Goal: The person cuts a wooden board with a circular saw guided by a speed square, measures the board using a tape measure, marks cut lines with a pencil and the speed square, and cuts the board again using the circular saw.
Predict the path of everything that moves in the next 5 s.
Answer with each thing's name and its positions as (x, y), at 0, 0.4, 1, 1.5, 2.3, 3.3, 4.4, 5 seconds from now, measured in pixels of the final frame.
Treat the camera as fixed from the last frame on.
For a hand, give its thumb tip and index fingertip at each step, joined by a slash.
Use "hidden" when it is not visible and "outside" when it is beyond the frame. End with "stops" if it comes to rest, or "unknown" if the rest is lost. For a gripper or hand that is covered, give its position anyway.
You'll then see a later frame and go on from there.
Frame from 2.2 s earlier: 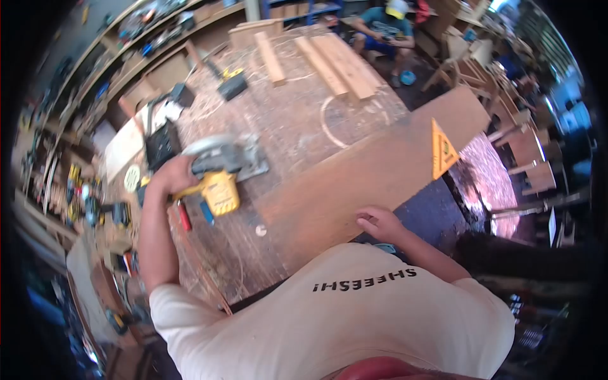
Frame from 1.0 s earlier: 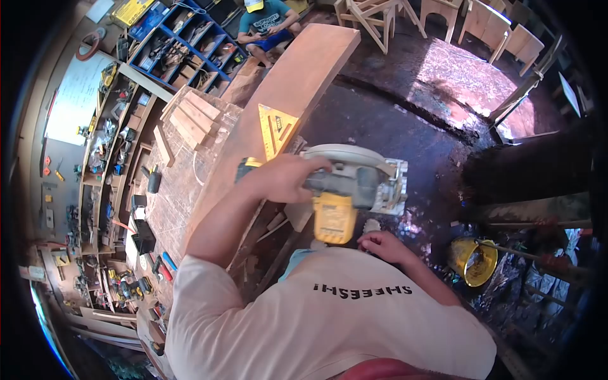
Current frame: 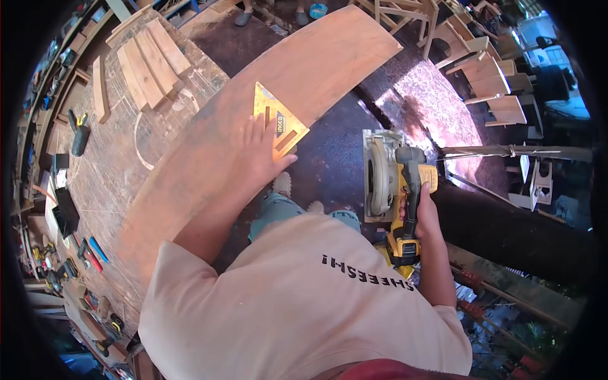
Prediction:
yellow and black circular saw: (397, 190) (371, 149) (365, 131) stops
yellow speed square: (279, 123) (272, 129) (267, 153) (261, 148) hidden hidden hidden (276, 136)
left hand: (290, 154)/(278, 120) (281, 154)/(266, 119) stops
right hand: (426, 180)/(404, 190) (403, 113)/(381, 137) (394, 94)/(376, 118) (395, 93)/(376, 117) (395, 92)/(377, 118) (394, 98)/(376, 122) stops

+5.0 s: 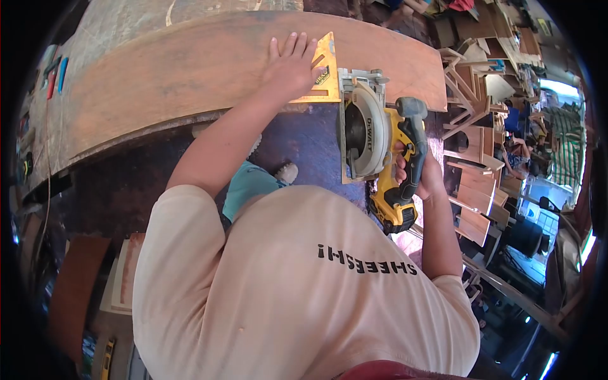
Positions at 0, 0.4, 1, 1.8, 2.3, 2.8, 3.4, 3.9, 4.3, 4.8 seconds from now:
left hand: (322, 64)/(312, 36) (324, 42)/(306, 18) (319, 47)/(314, 36) (311, 58)/(316, 47) (316, 55)/(316, 37) (316, 55)/(314, 34) stops

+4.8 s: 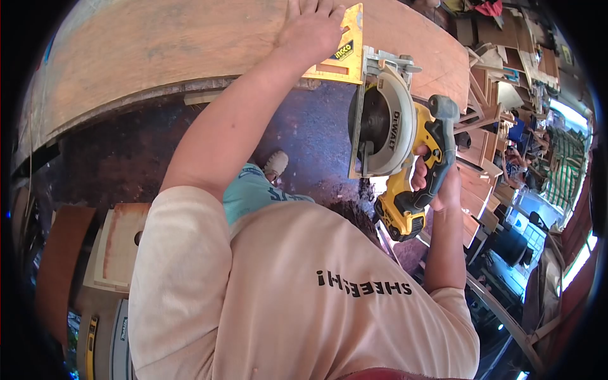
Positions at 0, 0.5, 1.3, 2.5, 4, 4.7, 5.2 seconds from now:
left hand: (340, 26)/(338, 4) (341, 27)/(337, 3) (338, 28)/(337, 3) (339, 26)/(337, 3) (344, 26)/(339, 3) (349, 23)/outside (353, 3)/outside

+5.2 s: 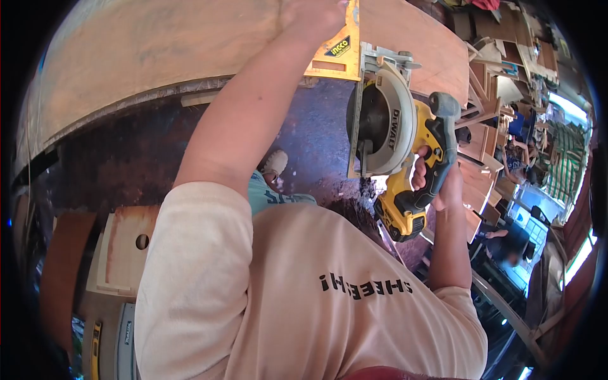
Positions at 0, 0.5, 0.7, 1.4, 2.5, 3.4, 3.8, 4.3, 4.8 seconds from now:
yellow speed square: (339, 48) (339, 48) (340, 48) (340, 46) (338, 51) (336, 64) (336, 70) hidden hidden
left hand: outside outside outside outside outside (340, 8)/outside (339, 14)/outside unknown
right hand: (446, 144)/(421, 149) (447, 144)/(421, 150) (447, 144)/(423, 153) (445, 146)/(424, 154) (452, 143)/(424, 149) (456, 136)/(424, 145) stops

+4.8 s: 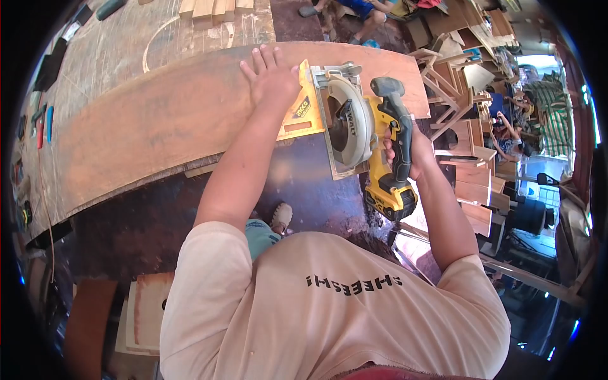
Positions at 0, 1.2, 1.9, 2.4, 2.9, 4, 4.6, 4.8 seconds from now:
yellow speed square: hidden (306, 126) (308, 140) (308, 148) (306, 154) (311, 167) (315, 172) (317, 175)
right hand: (412, 113)/(388, 130) (412, 111)/(389, 130) (410, 109)/(387, 127) (410, 108)/(387, 126) (411, 107)/(388, 125) (410, 100)/(388, 119) (412, 97)/(389, 114) (412, 94)/(389, 110)

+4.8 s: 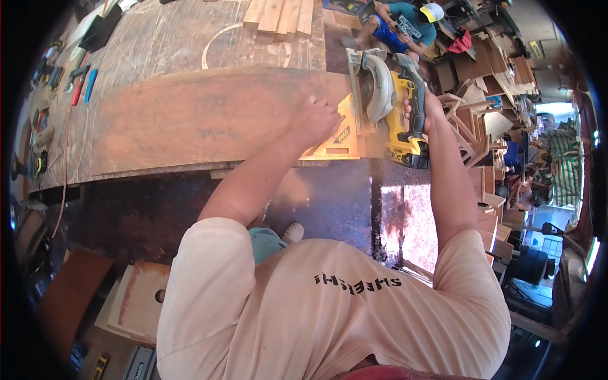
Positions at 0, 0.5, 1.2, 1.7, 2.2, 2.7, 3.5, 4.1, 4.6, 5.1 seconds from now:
yellow and black circular saw: (389, 99) (388, 81) (400, 210) (362, 290) (368, 269) (420, 196) (156, 37) (169, 32) stops
yellow speed square: (341, 135) (344, 137) (345, 138) (335, 134) (309, 132) (217, 137) (158, 144) (165, 141) (168, 140) (139, 151)
long brown wooden board: (261, 112) (261, 112) (261, 112) (261, 112) (261, 112) (261, 112) (261, 112) (261, 112) (238, 120) (260, 115)
left hand: (337, 121)/(331, 120) (341, 122)/(335, 120) (347, 126)/(343, 117) (341, 122)/(336, 113) (311, 120)/(309, 110) (211, 121)/(209, 114) (156, 131)/(152, 124) (161, 129)/(159, 119) (165, 129)/(155, 124) (136, 140)/(132, 131)
right hand: (424, 80)/(406, 90) (421, 58)/(402, 67) (417, 201)/(404, 211) (368, 280)/(365, 289) (371, 263)/(369, 268) (428, 209)/(428, 213) (154, 14)/(161, 17) (251, 97)/(252, 67) (355, 84)/(365, 69) (246, 113)/(258, 89)

